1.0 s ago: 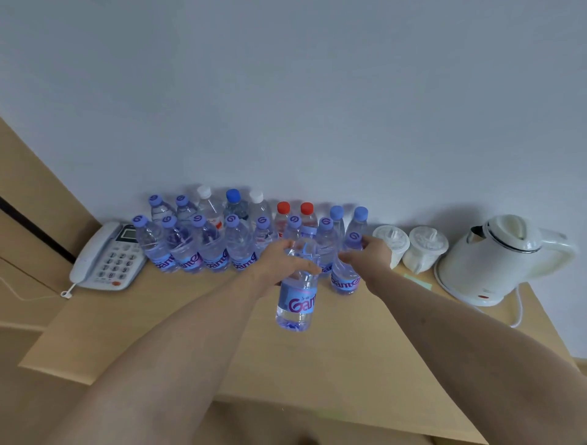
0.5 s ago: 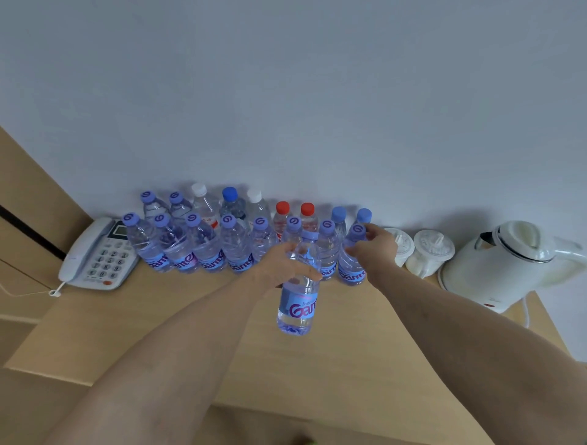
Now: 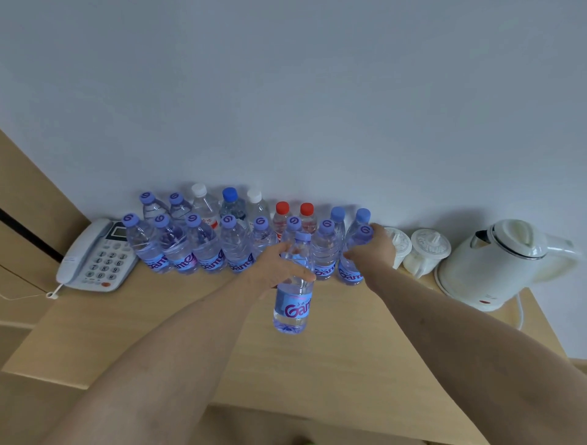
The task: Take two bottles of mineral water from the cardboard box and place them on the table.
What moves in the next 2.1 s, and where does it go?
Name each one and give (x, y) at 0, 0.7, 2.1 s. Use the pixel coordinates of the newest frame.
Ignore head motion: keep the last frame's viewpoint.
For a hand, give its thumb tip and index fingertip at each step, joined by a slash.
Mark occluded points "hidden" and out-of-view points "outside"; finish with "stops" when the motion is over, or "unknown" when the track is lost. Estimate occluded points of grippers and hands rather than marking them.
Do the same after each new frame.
Ganten water bottle with purple cap: (295, 285) (191, 283) (125, 269)
left hand: (314, 279)/(307, 255) (202, 282)/(198, 248) (132, 272)/(126, 247)
right hand: (351, 252)/(362, 234) (239, 287)/(244, 272) (148, 292)/(166, 279)

